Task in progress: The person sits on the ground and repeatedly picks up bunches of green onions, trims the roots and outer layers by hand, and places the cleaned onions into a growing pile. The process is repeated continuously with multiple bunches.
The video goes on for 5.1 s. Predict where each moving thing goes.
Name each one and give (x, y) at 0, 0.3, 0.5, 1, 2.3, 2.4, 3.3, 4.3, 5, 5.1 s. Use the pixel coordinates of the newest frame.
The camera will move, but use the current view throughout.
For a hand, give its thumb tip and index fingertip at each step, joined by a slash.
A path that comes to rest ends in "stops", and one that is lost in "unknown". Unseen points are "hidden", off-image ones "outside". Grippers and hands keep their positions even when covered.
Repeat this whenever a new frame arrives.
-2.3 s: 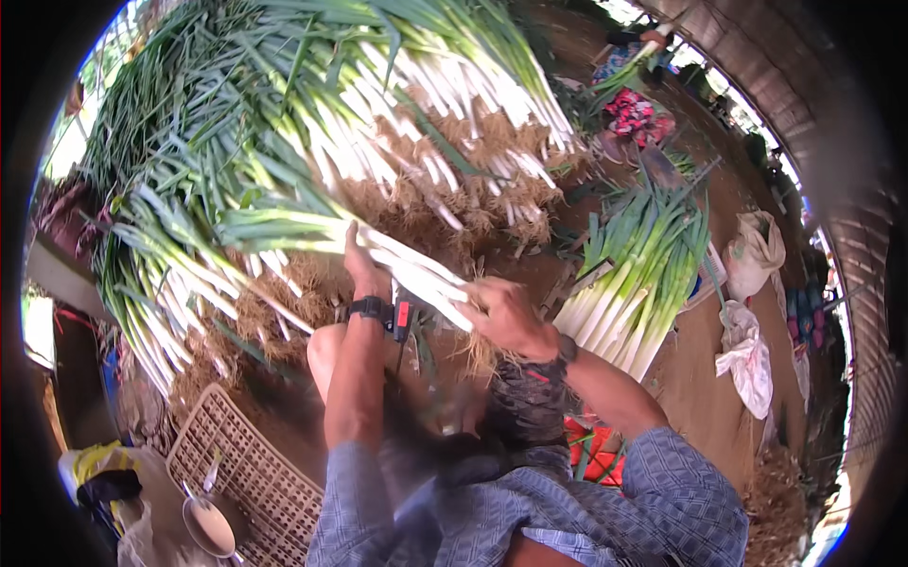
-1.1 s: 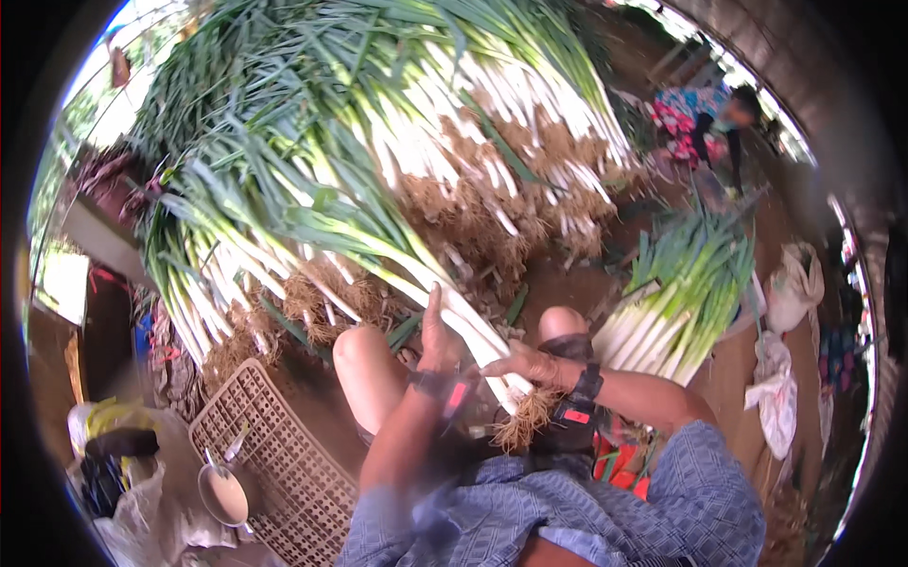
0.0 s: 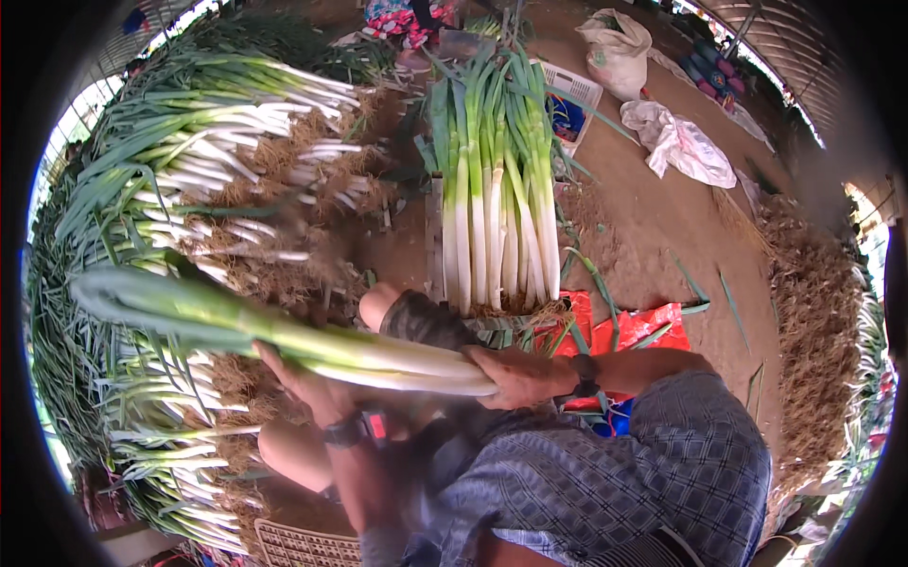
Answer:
bunch of green onions: (312, 347) (443, 27) (531, 30) (512, 157) (507, 134) stops
left hand: (251, 349)/(274, 308) outside/(342, 19) (368, 147)/(360, 147) (319, 308)/(327, 308) (339, 338)/(344, 339) (339, 338)/(345, 338) (356, 330)/(362, 333) (374, 339)/(372, 340) (358, 297)/(364, 296) (363, 289)/(368, 287)
right hand: (483, 397)/(465, 357) (446, 222)/(463, 162) (499, 155)/(524, 133) (499, 245)/(530, 227) (507, 191)/(516, 165) (506, 192)/(516, 166) (474, 234)/(477, 243) (495, 207)/(497, 208) (498, 163)/(497, 174) (499, 159)/(497, 170)

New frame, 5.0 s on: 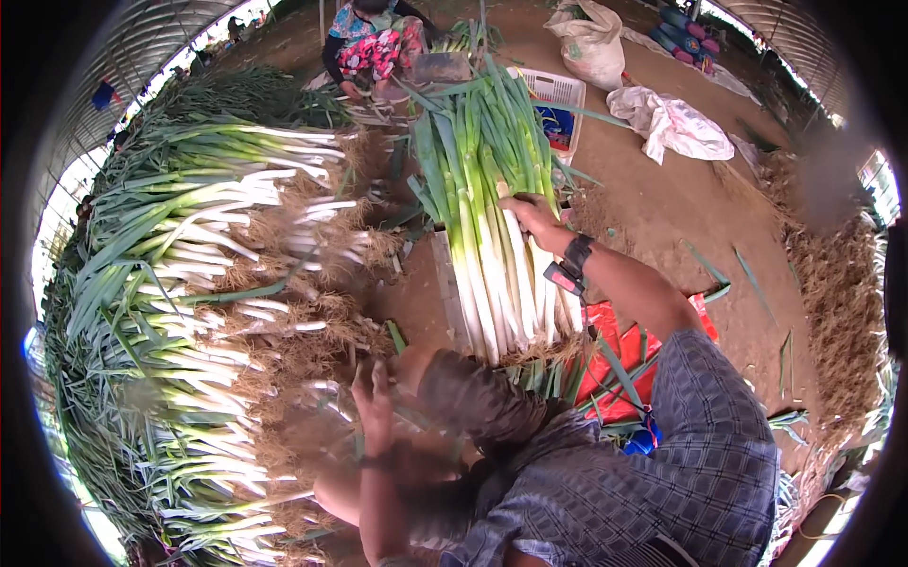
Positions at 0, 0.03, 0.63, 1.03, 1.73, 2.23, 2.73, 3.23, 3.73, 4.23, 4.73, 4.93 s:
single green onion: (497, 208) (497, 208) (469, 250) (471, 288) (340, 319) (288, 360) (272, 393) (269, 390) (275, 384) (277, 382) (270, 383) (268, 388)
left hand: (386, 365)/(391, 361) (389, 358)/(394, 353) (476, 351)/(475, 345) (460, 408)/(453, 388) (359, 393)/(374, 384) (325, 411)/(314, 398) (304, 422)/(288, 414) (291, 424)/(271, 420) (296, 423)/(280, 416) stops
right hand: (502, 202)/(503, 211) (503, 198)/(502, 207) (460, 261)/(465, 269) (463, 291)/(465, 316) (357, 361)/(341, 357) (264, 343)/(273, 349) (246, 372)/(250, 372) (263, 380)/(265, 382) (268, 375)/(266, 377) (268, 372)/(269, 375) (271, 379)/(269, 379) (269, 385)/(265, 384)

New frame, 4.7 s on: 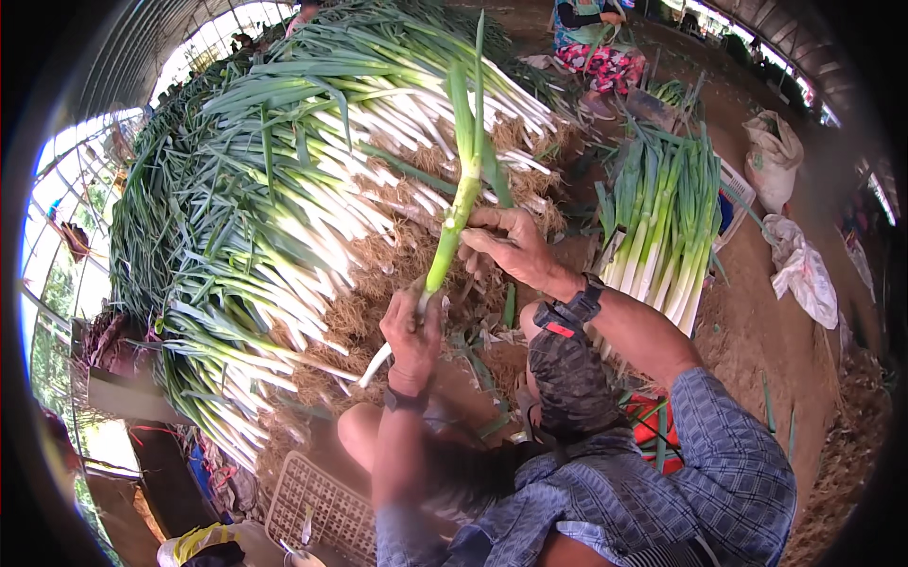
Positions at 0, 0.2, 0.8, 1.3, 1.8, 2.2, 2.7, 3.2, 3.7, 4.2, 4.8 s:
single green onion: (448, 244) (445, 245) (444, 243) (435, 243) (438, 241) (480, 240) (488, 238) (488, 254) (493, 226) (477, 224) (372, 259)
onion outer layer: hidden hidden hidden hidden hidden hidden hidden hidden (504, 245) (496, 246) (508, 266)
left hand: (434, 296)/(427, 277) (436, 294)/(429, 278) (425, 292)/(442, 304) (435, 295)/(438, 307) (441, 297)/(438, 292) (462, 297)/(464, 289) (457, 295)/(467, 283) (451, 296)/(468, 309) (468, 297)/(479, 303) (463, 288)/(469, 290) (383, 269)/(393, 264)
right hand: (465, 237)/(457, 238) (463, 239)/(454, 238) (476, 232)/(474, 235) (442, 239)/(432, 234) (456, 248)/(444, 231) (484, 242)/(474, 224) (486, 258)/(468, 236) (481, 276)/(468, 263) (487, 266)/(473, 251) (478, 264)/(469, 251) (508, 267)/(502, 252)

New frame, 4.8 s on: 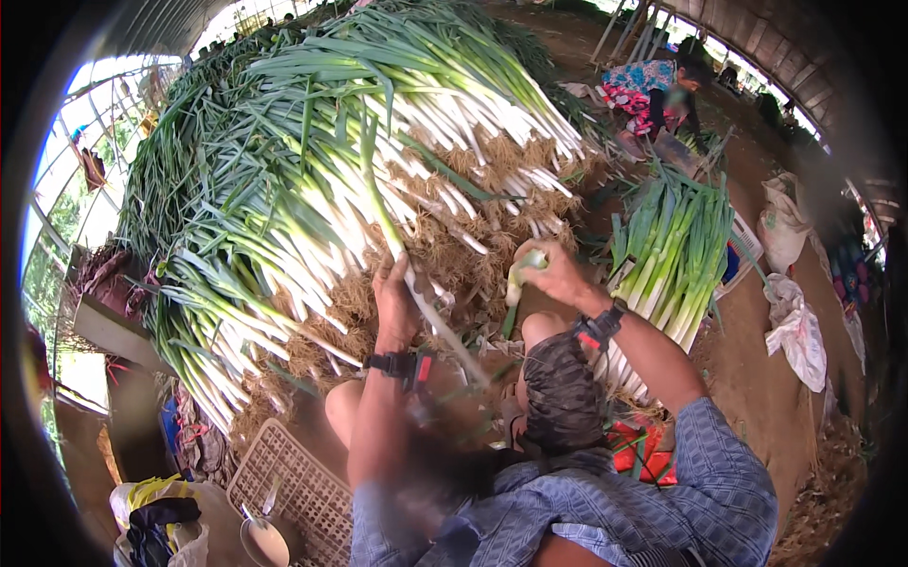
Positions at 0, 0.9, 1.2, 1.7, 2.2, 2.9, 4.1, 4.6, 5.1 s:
single green onion: (393, 241) (564, 177) (661, 250) (650, 301) (655, 291) hidden hidden hidden hidden
pair of green onions: hidden hidden hidden hidden hidden (230, 358) (239, 346) (296, 309) (336, 366)
left hand: (402, 252)/(412, 249) (574, 174)/(597, 178) (576, 255)/(573, 257) (468, 318)/(473, 322) (468, 318)/(474, 319) (500, 314)/(484, 282) (273, 334)/(264, 349) (372, 321)/(378, 329) (347, 348)/(361, 343)
right hand: (519, 273)/(516, 259) (563, 357)/(556, 358) (643, 310)/(634, 321) (612, 362)/(624, 372) (619, 363)/(624, 362) (538, 291)/(530, 264) (374, 327)/(374, 323) (386, 329)/(388, 341) (478, 378)/(476, 391)

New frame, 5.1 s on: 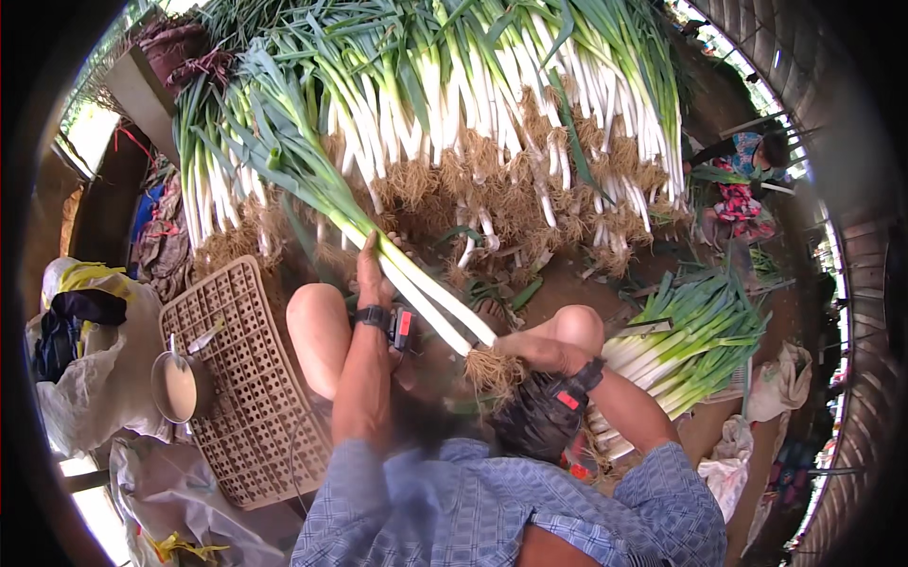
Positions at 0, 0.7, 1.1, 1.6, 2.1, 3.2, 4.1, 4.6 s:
pair of green onions: (372, 241) (408, 262) (420, 264) (413, 254) (687, 279) (673, 357) stops
left hand: (382, 229)/(397, 232) (418, 244)/(433, 254) (431, 247)/(446, 257) (402, 206)/(410, 212) (694, 184)/(680, 175) (534, 277)/(532, 282) (531, 287)/(529, 288) (526, 292)/(525, 297)
right hand: (497, 340)/(482, 348) (432, 271)/(445, 297) (470, 329)/(471, 323) (508, 391)/(497, 379) (576, 404)/(573, 384) (610, 370)/(603, 386) (613, 374)/(612, 384) (596, 372)/(599, 377)

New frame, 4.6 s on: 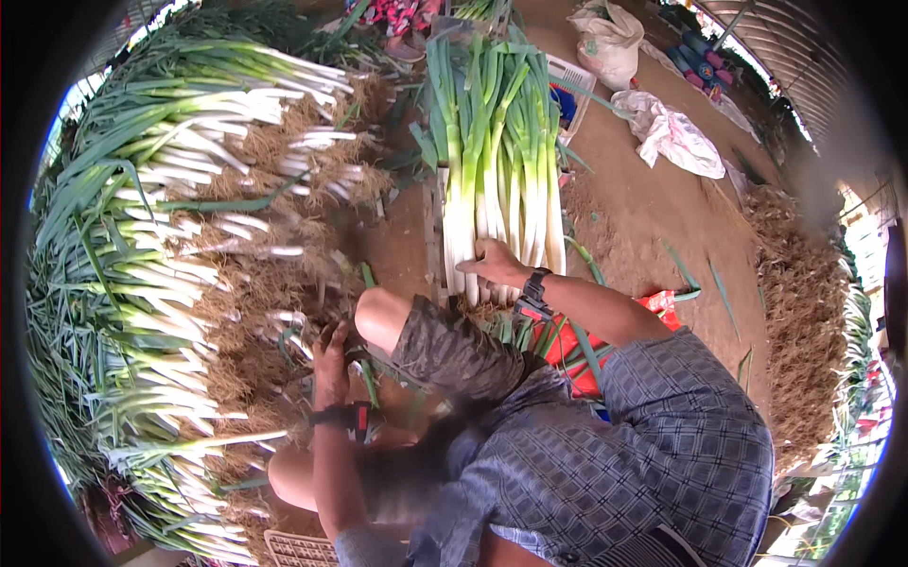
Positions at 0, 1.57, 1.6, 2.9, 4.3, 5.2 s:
pair of green onions: (471, 191) (433, 206) (433, 206) hidden hidden hidden
left hand: (341, 325)/(350, 322) (401, 328)/(393, 314) (395, 333)/(389, 319) (208, 495)/(196, 504) (189, 415)/(187, 421) (175, 381)/(172, 411)
right hand: (458, 269)/(469, 262) (466, 164)/(462, 142) (447, 172)/(440, 150) (359, 287)/(360, 287) (353, 294)/(352, 293) (275, 382)/(273, 383)

